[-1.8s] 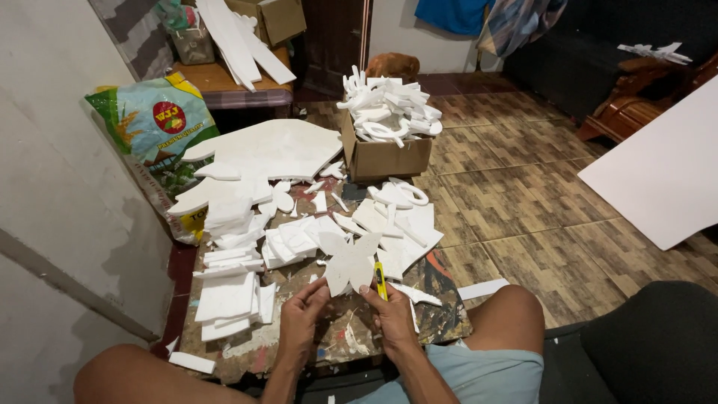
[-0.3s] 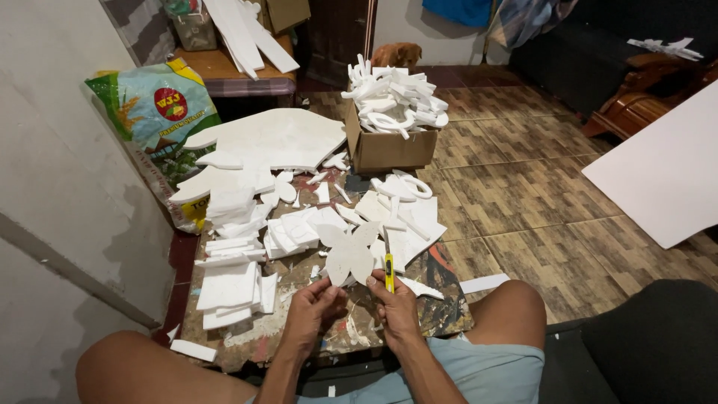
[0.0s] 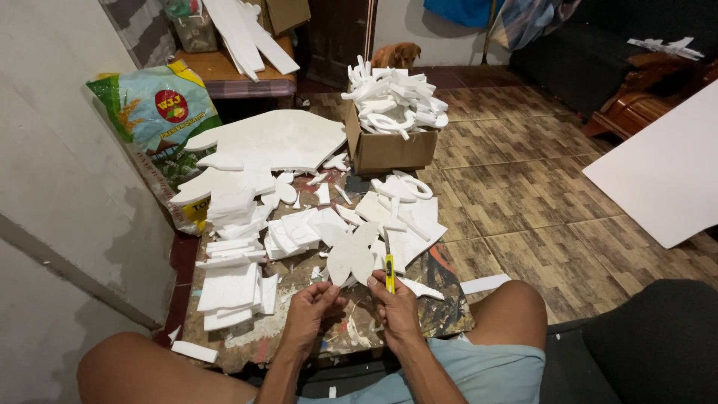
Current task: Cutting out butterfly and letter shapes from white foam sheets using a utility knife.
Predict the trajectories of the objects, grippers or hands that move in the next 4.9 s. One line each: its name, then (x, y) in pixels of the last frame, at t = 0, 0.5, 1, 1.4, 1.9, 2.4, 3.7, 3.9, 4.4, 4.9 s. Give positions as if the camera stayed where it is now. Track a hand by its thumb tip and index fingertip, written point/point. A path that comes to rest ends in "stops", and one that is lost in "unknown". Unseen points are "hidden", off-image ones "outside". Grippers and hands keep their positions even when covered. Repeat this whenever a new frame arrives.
yellow utility knife: (389, 272) (390, 271) (385, 272) (386, 252) (458, 229) (384, 202) (345, 171) (353, 186) (404, 202) (409, 208)
white foam butterfly: (349, 252) (350, 252) (342, 252) (354, 235) (422, 197) (350, 195) (325, 183) stops
bunch of curved foam scraps: hidden hidden hidden (362, 261) (362, 261) (362, 261) (362, 261) (362, 261) (362, 261) (386, 253)
left hand: (338, 289)/(339, 290) (331, 283)/(328, 273) (330, 286)/(325, 275) (318, 285)/(314, 264) (323, 287)/(324, 274) (322, 284)/(327, 281) (322, 288)/(327, 285) (322, 287)/(326, 285) (356, 280)/(341, 265) (395, 269)/(369, 244)
right hand: (370, 281)/(372, 274) (370, 281)/(372, 274) (365, 282)/(365, 275) (369, 261)/(371, 257) (435, 233)/(439, 232) (366, 214)/(369, 214) (337, 175)/(340, 186) (351, 194)/(348, 195) (383, 220)/(412, 203) (390, 226)/(415, 209)

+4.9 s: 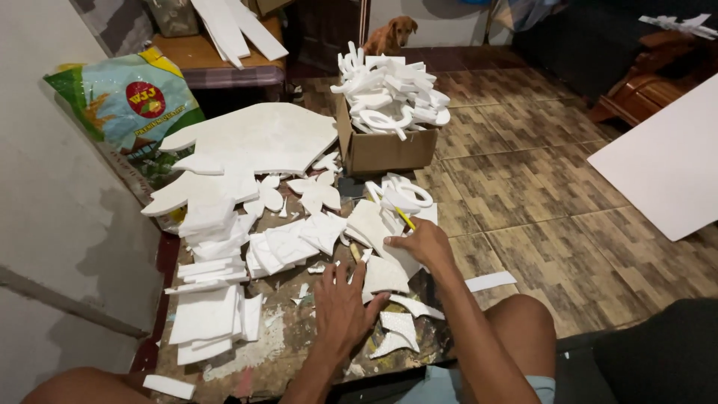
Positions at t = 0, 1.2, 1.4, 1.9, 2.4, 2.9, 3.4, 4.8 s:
yellow utility knife: (405, 219) (349, 239) (199, 206) (398, 284) (391, 290) (403, 289) (252, 249) (396, 242)
bunch of curved foam scraps: (380, 269) (254, 232) (78, 235) (144, 355) stops
bunch of pointed foam scraps: (398, 331) (398, 331) (398, 331) (394, 333) (390, 313) (394, 308) (229, 268) hidden
left hand: (389, 291)/(361, 261) (249, 250)/(233, 258) (98, 225)/(8, 260) (382, 328)/(364, 283) (352, 296)/(339, 297) (318, 257)/(324, 263) (229, 262)/(247, 250) (350, 232)/(348, 231)
right hand: (384, 241)/(412, 219) (324, 229)/(319, 242) (171, 210)/(195, 248) (398, 333)/(387, 300) (390, 329)/(402, 301) (396, 330)/(401, 298) (220, 288)/(241, 257) (395, 217)/(373, 223)

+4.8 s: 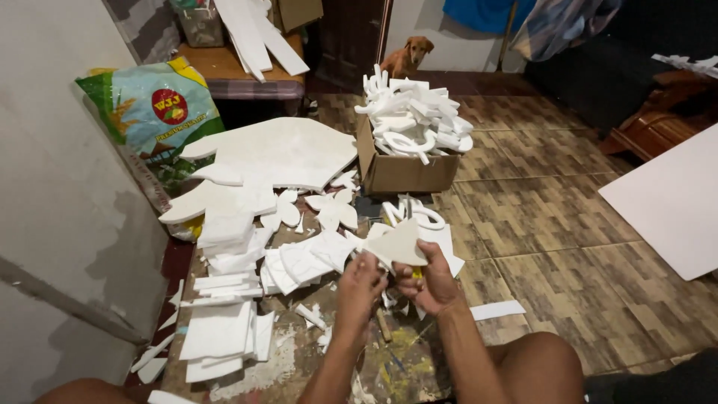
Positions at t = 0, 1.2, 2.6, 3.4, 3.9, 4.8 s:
yellow utility knife: (416, 267) (441, 252) (458, 231) (425, 219) (437, 224) (387, 233)
angular white foam offcut: (438, 247) (401, 266) (134, 224) (161, 268) (174, 288) (174, 288)
white foam letter O: (426, 218) (426, 218) (435, 231) (411, 221) (424, 218) (425, 217)
wooden-handled brush: (383, 320) (383, 320) (383, 320) (383, 320) (375, 302) (365, 275)
left hand: (372, 255)/(368, 252) (394, 281)/(377, 275) (167, 254)/(161, 252) (380, 268)/(382, 265) (385, 275)/(392, 269) (374, 303)/(365, 294)
right hand: (417, 242)/(393, 246) (434, 258)/(436, 249) (436, 240)/(441, 227) (411, 231)/(419, 234) (425, 230)/(428, 238) (383, 248)/(391, 252)

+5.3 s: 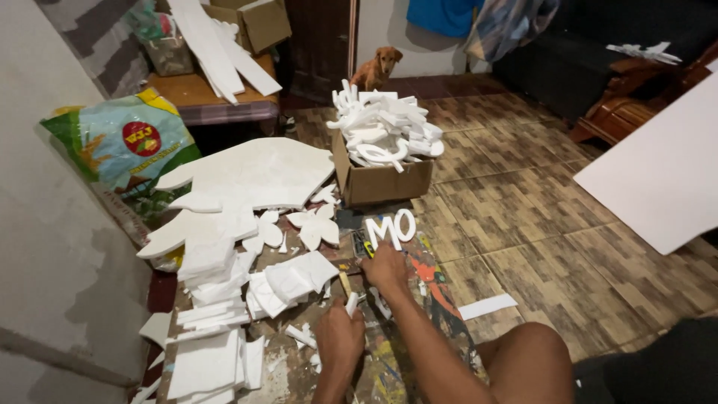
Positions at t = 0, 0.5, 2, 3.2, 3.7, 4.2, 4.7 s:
yellow utility knife: (369, 248) (385, 232) (430, 247) (438, 275) (443, 268) (430, 259) (438, 257)
small dark blade case: (361, 244) (368, 232) (404, 261) (404, 261) (404, 261) (391, 266) hidden
wooden-handled brush: (347, 287) (349, 282) (371, 262) hidden hidden hidden hidden
orange utility knife: hidden (346, 258) (438, 315) (434, 309) stops
narrow white foam strip: (352, 303) (351, 309) (363, 270) (387, 268) (412, 279) (415, 276) hidden
left hand: (356, 311)/(346, 304) (358, 309)/(349, 295) (375, 283)/(357, 273) (395, 289)/(387, 286) (413, 287)/(406, 281) (422, 286)/(413, 287) (395, 252)/(395, 250)
right hand: (363, 261)/(379, 252) (372, 238)/(379, 244) (419, 257)/(424, 252) (432, 286)/(428, 281) (438, 277)/(438, 272) (422, 269)/(423, 263) (431, 267)/(431, 265)

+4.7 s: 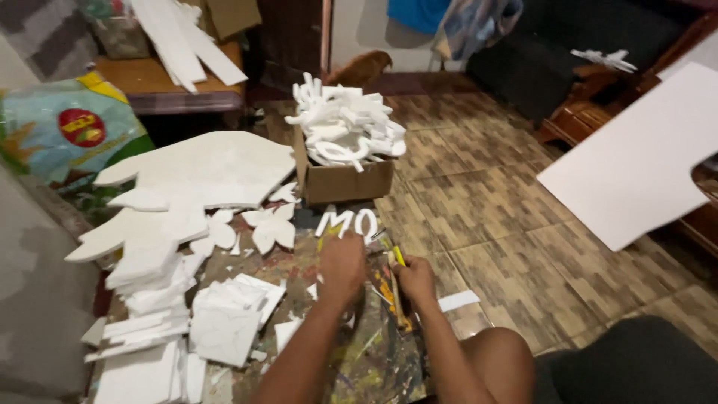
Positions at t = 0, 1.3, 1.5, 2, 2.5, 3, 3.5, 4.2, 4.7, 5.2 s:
yellow utility knife: (398, 256) (401, 262) (342, 299) (349, 290) (317, 297) (271, 268) (276, 251) (282, 249) (283, 250) (291, 232)
pile of white foam squares: (230, 318) (230, 318) (230, 318) (230, 318) (230, 318) (225, 312) (232, 293) (241, 281) (229, 278) (237, 280)
small square foam piece: (287, 334) (287, 334) (287, 334) (303, 336) (269, 325) (225, 317) (230, 285) hidden hidden hidden
narrow white foam strip: hidden (340, 308) (299, 291) (327, 286) (291, 283) (250, 261) (262, 244) (269, 241) (272, 243) (284, 226)
left hand: (352, 252)/(353, 249) (352, 307)/(359, 310) (304, 278)/(312, 271) (314, 363)/(304, 347) (243, 319)/(248, 311) (247, 345)/(203, 338) (250, 322)/(219, 308) (239, 289)/(214, 283) (223, 296)/(205, 278) (171, 274)/(156, 256)
right hand: (391, 266)/(391, 264) (395, 270)/(396, 274) (325, 307)/(324, 300) (333, 300)/(334, 292) (287, 312)/(298, 292) (245, 285)/(254, 266) (254, 262)/(286, 250) (259, 264)/(290, 249) (263, 264)/(275, 259) (271, 233)/(288, 239)

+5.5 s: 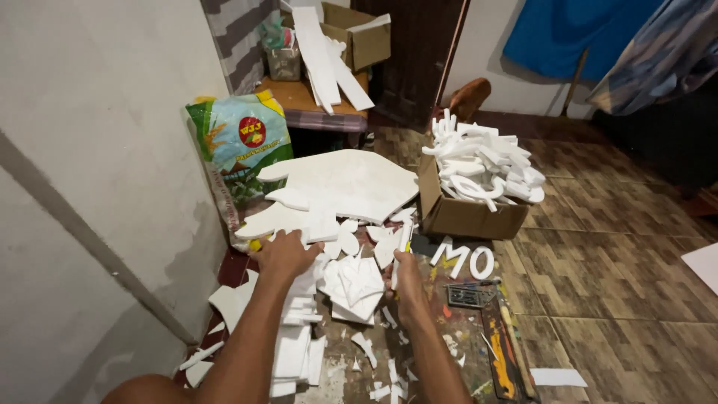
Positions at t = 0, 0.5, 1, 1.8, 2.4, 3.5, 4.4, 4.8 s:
yellow utility knife: (408, 246) (338, 213) (308, 203) (403, 228) (446, 263) (439, 279) (447, 274) (406, 271)
large white foam sheet: (340, 187) (340, 187) (340, 187) (340, 187) (338, 194) (337, 140) (312, 112) (336, 122)
narrow white foam strip: (403, 241) (332, 193) hidden hidden hidden hidden hidden hidden
leaf-shaped foam offcut: (288, 199) (288, 199) (288, 199) (385, 249) (406, 254) (401, 265) (412, 254) (382, 238)
left hand: (321, 245)/(298, 235) (306, 245)/(287, 233) (279, 227)/(279, 218) (320, 166)/(314, 163) (252, 215)/(237, 224) (247, 208)/(241, 204) (253, 208)/(255, 204) (275, 242)/(272, 242)
right hand: (398, 249)/(386, 266) (326, 200)/(324, 225) (289, 200)/(296, 206) (390, 218)/(391, 226) (427, 265)/(425, 265) (422, 282)/(421, 281) (429, 275)/(430, 270) (390, 264)/(397, 266)

